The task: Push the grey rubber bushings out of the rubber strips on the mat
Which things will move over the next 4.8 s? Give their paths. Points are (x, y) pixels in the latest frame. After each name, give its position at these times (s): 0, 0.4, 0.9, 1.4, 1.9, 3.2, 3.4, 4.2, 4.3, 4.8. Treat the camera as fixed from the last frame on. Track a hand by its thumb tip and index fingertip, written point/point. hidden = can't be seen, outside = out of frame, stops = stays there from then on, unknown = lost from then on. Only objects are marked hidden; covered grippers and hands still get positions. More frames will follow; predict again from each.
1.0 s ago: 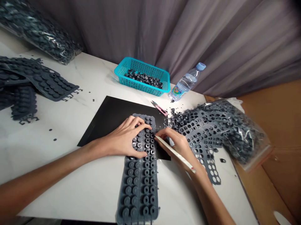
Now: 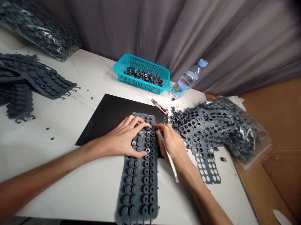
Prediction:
metal tweezers: (169, 156) (177, 145) (173, 152) (170, 153) (168, 155) (169, 156) (169, 156) (167, 157) (167, 157) (170, 156)
right hand: (158, 132)/(156, 127) (168, 128)/(167, 120) (155, 137)/(153, 136) (153, 137)/(151, 136) (152, 135)/(149, 130) (152, 137)/(151, 132) (152, 136)/(150, 132) (152, 136)/(150, 133) (152, 136)/(150, 133) (153, 136)/(154, 135)

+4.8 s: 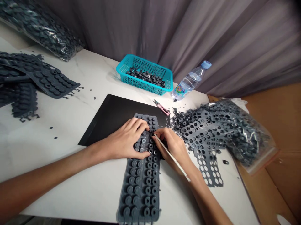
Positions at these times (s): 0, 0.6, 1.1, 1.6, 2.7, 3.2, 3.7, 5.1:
metal tweezers: (172, 157) (174, 155) (171, 157) (181, 144) (172, 151) (165, 150) (180, 150) (176, 153)
left hand: (149, 152)/(150, 131) (149, 153)/(150, 130) (149, 153)/(150, 131) (147, 152)/(150, 132) (145, 142)/(149, 128) (145, 143)/(150, 129) stops
right hand: (155, 137)/(156, 136) (155, 138)/(156, 138) (154, 136)/(152, 132) (174, 125)/(175, 122) (154, 136)/(153, 133) (159, 128)/(158, 122) (162, 134)/(161, 131) (158, 137)/(157, 131)

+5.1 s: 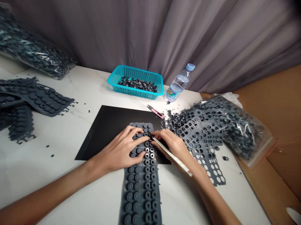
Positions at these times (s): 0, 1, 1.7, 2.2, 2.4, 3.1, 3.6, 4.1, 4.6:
metal tweezers: (172, 156) (175, 148) (171, 149) (166, 154) (164, 146) (168, 148) (166, 149) (165, 151) (173, 142)
left hand: (141, 151)/(150, 138) (142, 151)/(148, 133) stops
right hand: (154, 142)/(152, 136) (160, 132)/(161, 124) (155, 137)/(153, 135) (152, 134)/(151, 130) (159, 128)/(159, 123) (151, 136)/(150, 134) (150, 136)/(149, 134) (149, 135)/(147, 131) (162, 126)/(162, 120)

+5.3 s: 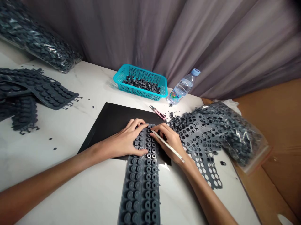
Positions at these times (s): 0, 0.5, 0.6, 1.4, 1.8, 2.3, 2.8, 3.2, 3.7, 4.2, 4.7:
grey rubber strip with bushings: (142, 177) (142, 175) (143, 175) (142, 173) (142, 174) (143, 173) (143, 173) (143, 174) (141, 170) stops
metal tweezers: (168, 146) (166, 148) (165, 148) (175, 145) (173, 146) (168, 144) (174, 140) (172, 143) (166, 149) (173, 151) (168, 140)
left hand: (147, 151)/(151, 126) (146, 150)/(152, 127) (146, 150)/(153, 126) (146, 151)/(155, 130) (146, 151)/(155, 129) (145, 150)/(155, 129) (146, 150)/(154, 127) (148, 150)/(152, 125) (143, 128)/(141, 119) (144, 127)/(140, 119) (145, 126)/(146, 124)
right hand: (152, 135)/(151, 132) (152, 131)/(149, 126) (153, 130)/(150, 126) (158, 133)/(158, 133) (158, 132)/(157, 130) (162, 126)/(160, 122) (170, 125)/(169, 119) (165, 127)/(164, 123) (160, 129)/(157, 126) (159, 134)/(159, 132) (156, 123)/(156, 120)

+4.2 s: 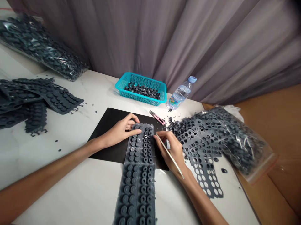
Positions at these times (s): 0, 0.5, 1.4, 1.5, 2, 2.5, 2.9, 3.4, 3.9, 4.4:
metal tweezers: (170, 156) (165, 144) (162, 153) (162, 153) (159, 155) (168, 144) (168, 150) (159, 153) (158, 154) (162, 154)
left hand: (142, 131)/(139, 124) (143, 131)/(144, 129) (144, 129)/(146, 129) (144, 129)/(147, 128) (144, 130)/(147, 128) (144, 128)/(143, 132) (142, 126)/(143, 132) (142, 128)/(140, 135) stops
right hand: (157, 138)/(157, 136) (153, 128)/(154, 125) (149, 136)/(148, 134) (149, 136)/(149, 134) (148, 136)/(146, 128) (165, 125)/(166, 121) (158, 131)/(158, 125) (146, 136)/(146, 133) (146, 136)/(146, 128) (157, 129)/(156, 122)

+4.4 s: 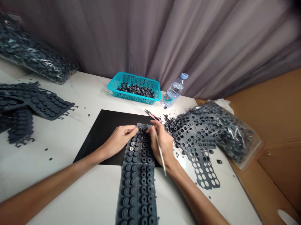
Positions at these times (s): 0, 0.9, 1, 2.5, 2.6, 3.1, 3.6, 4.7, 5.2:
metal tweezers: (160, 152) (160, 157) (157, 158) (154, 158) (154, 158) (169, 143) (161, 155) (157, 156) (159, 154)
left hand: (140, 129)/(138, 137) (138, 126)/(138, 134) (138, 126)/(135, 135) (138, 128)/(132, 137) (137, 129)/(132, 137) (138, 131)/(135, 139) (137, 126)/(137, 133) stops
right hand: (153, 128)/(152, 121) (147, 138)/(146, 134) (144, 140)/(142, 137) (141, 139)/(139, 131) (141, 138)/(139, 131) (163, 126)/(165, 122) (146, 139)/(146, 135) (143, 137)/(142, 130) (144, 139)/(144, 135)

